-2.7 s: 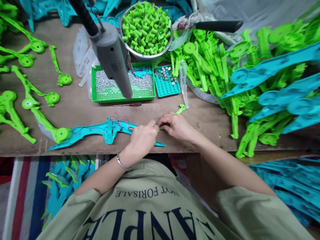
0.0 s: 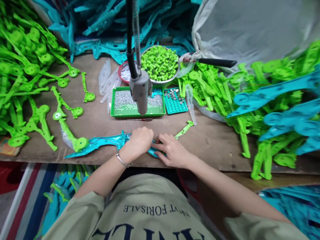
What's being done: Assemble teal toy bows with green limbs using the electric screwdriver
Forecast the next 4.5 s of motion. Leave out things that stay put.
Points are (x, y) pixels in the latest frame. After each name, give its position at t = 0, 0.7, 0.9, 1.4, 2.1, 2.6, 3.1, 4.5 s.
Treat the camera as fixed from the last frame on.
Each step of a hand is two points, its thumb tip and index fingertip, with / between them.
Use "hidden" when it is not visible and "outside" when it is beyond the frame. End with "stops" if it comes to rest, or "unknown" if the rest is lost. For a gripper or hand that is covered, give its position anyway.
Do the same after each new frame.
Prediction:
green limb half with wire: (181, 133) (168, 138) stops
translucent plastic blade: (190, 103) (190, 103) (191, 101) (208, 136) (191, 145) (176, 146) (174, 145) (172, 143)
left hand: (146, 136)/(146, 138) (141, 130)/(141, 135) (143, 132)/(142, 136) (139, 136)/(142, 138) (141, 138)/(143, 140) (155, 163)/(147, 143) (161, 161)/(154, 139) (156, 153)/(160, 147)
right hand: (156, 151)/(150, 146) (166, 131)/(160, 128) (192, 117)/(192, 113) (222, 133)/(231, 127) (206, 137)/(209, 133) (190, 135)/(193, 132) (186, 135)/(190, 132) (181, 128)/(190, 126)

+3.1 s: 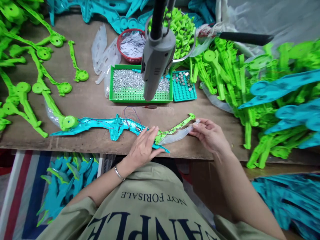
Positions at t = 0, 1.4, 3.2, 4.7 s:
left hand: (164, 151)/(160, 128) (159, 143)/(163, 137) unknown
right hand: (192, 125)/(196, 121) (186, 118)/(195, 116) outside unknown

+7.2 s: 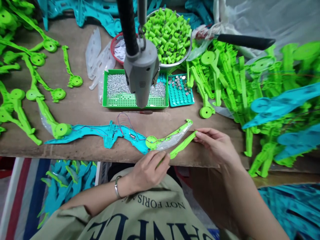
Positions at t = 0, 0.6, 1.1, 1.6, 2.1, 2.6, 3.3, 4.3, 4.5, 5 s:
translucent plastic blade: (172, 140) (172, 140) (172, 140) (172, 140) (172, 140) (172, 140) (174, 141) (169, 147) (174, 145) (175, 144)
green limb cover: (182, 146) (180, 138) (176, 133) (176, 132) (176, 132) (178, 132) (177, 133) (174, 137) (177, 138) (173, 139)
left hand: (169, 166)/(171, 157) (166, 154)/(170, 146) (163, 147)/(168, 138) (163, 145)/(168, 135) (162, 147)/(168, 133) (162, 148)/(168, 134) (162, 149)/(169, 135) (156, 142)/(158, 130) (152, 151)/(152, 144) (152, 152)/(152, 146)
right hand: (197, 133)/(196, 130) (194, 125)/(193, 124) (189, 120)/(190, 120) (187, 121)/(189, 119) (185, 120)/(190, 120) (184, 120)/(192, 121) (183, 125)/(183, 127) (167, 137)/(172, 133) (167, 139)/(172, 134) (148, 154)/(155, 152)

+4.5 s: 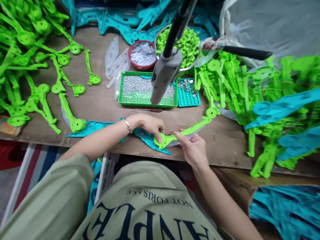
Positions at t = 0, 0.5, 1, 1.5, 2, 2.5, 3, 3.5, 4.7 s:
teal toy bow body: (118, 129) (118, 129) (118, 129) (118, 129) (122, 125) (113, 122) (116, 125) (112, 126) (112, 126)
translucent plastic blade: (182, 139) (182, 137) (176, 137) (172, 134) (174, 135) (177, 127) (177, 130) (170, 132) (165, 132)
green limb cover: (185, 133) (182, 133) (176, 133) (170, 131) (171, 129) (170, 122) (170, 125) (168, 128) (161, 126)
gray electric screwdriver: (165, 73) (165, 73) (165, 73) (165, 73) (165, 73) (165, 73) (165, 73) (165, 73) (170, 70)
left hand: (162, 144)/(160, 139) (161, 145)/(161, 140) (160, 145)/(159, 140) (154, 139)/(155, 137) (156, 136)/(158, 138) (154, 124)/(153, 128) (158, 131)/(157, 132) (154, 131)/(155, 129) (156, 146)/(151, 135)
right hand: (176, 133)/(180, 130) (158, 145)/(164, 145) (155, 147)/(163, 146) (164, 136)/(161, 138) (172, 143)/(167, 140) (176, 144)/(168, 140) (176, 144)/(168, 140) (185, 123)/(185, 117) (151, 75)/(156, 73)

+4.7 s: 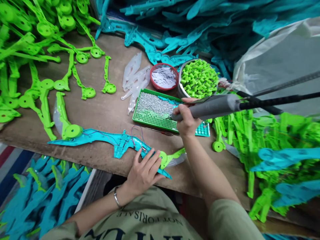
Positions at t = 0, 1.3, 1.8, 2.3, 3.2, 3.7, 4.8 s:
gray electric screwdriver: (207, 108) hidden (255, 150) (210, 110) (262, 176) (230, 156) (211, 108)
left hand: (165, 174)/(162, 161) (161, 168)/(164, 162) (159, 168)/(162, 160) (161, 167)/(165, 159) (162, 168)/(171, 159) stops

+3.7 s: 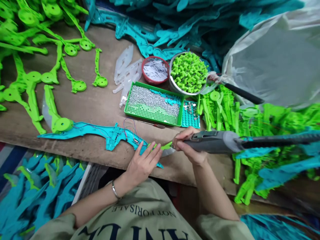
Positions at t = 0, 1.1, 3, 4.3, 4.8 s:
teal toy bow body: (113, 135) (113, 135) (116, 135) (142, 153) (140, 153)
translucent plastic blade: (169, 151) (169, 151) (169, 151) (205, 157) (202, 161)
green limb cover: (167, 145) (167, 145) (167, 145) (201, 155) (199, 156)
gray electric screwdriver: (213, 142) (196, 96) (207, 123) (196, 108) (196, 108)
left hand: (155, 160)/(162, 151) (155, 161)/(161, 152) (129, 157)/(120, 140) (148, 151)/(147, 152) (141, 151)/(145, 150)
right hand: (177, 145)/(178, 140) (170, 97)/(173, 97) (172, 124)/(187, 110) (180, 161)/(177, 159) (172, 157)/(168, 156)

